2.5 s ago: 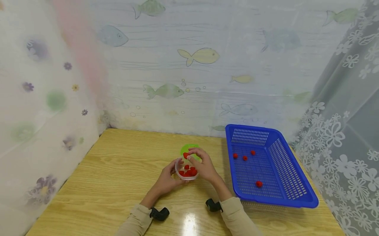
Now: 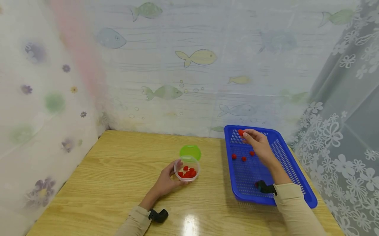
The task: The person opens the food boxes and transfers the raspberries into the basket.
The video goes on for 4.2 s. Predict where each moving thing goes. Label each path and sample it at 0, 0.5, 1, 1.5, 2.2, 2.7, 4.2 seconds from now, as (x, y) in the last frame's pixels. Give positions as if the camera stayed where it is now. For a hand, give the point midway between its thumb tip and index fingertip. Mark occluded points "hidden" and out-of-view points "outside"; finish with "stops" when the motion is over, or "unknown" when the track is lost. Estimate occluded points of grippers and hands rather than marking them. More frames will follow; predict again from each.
red raspberry: (241, 132) (246, 132) (251, 131) (250, 156) stops
right hand: (241, 134) (246, 133) (250, 132) (251, 131) (238, 132) (209, 143) (183, 163)

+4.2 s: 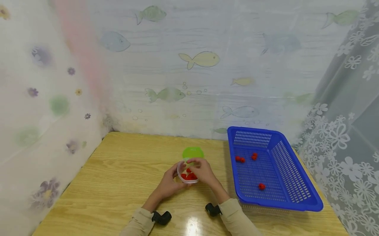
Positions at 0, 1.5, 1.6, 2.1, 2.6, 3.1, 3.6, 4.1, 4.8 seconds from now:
red raspberry: (188, 170) (190, 170) (189, 170) (185, 171) (185, 167) (187, 161) (191, 155) (195, 153) (209, 147)
right hand: (186, 165) (186, 172) (186, 172) (184, 174) (183, 170) (186, 161) (189, 155) (193, 154) (208, 148)

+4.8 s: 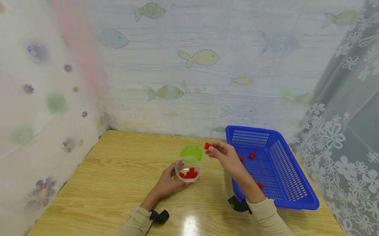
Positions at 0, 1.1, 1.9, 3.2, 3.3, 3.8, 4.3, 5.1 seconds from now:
red raspberry: (207, 146) (241, 134) (245, 135) (240, 191) stops
right hand: (206, 147) (239, 135) (244, 135) (228, 140) (222, 144) (197, 158) (186, 165) (187, 173)

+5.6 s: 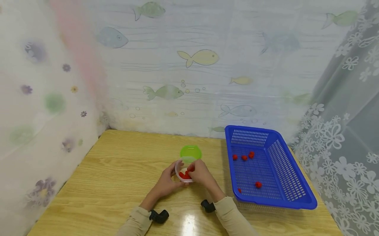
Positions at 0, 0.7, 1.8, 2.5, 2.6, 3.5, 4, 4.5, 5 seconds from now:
red raspberry: (188, 172) (187, 170) (189, 160) (190, 157) (190, 157) (200, 154) (225, 142) (244, 138) (255, 137)
right hand: (187, 172) (185, 171) (188, 160) (189, 158) (188, 158) (199, 154) (222, 143) (242, 138) (253, 137)

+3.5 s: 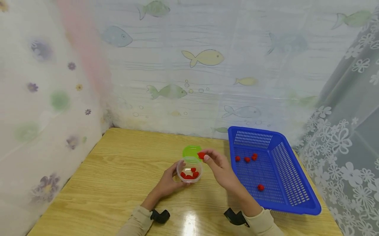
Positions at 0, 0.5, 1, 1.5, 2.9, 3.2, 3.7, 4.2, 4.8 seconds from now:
red raspberry: (201, 155) (226, 145) (246, 141) (257, 140) (260, 182) stops
right hand: (200, 155) (224, 144) (245, 140) (256, 139) (260, 137) (256, 136) (235, 145) (204, 157) (193, 163)

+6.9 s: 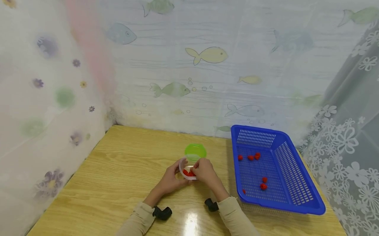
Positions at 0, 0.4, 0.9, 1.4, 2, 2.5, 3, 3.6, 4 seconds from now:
red raspberry: (191, 169) (189, 167) (189, 162) (194, 156) (195, 153) (195, 155) (208, 157) (243, 152) (265, 139)
right hand: (191, 171) (188, 169) (187, 164) (192, 157) (193, 154) (194, 155) (207, 157) (241, 153) (263, 140)

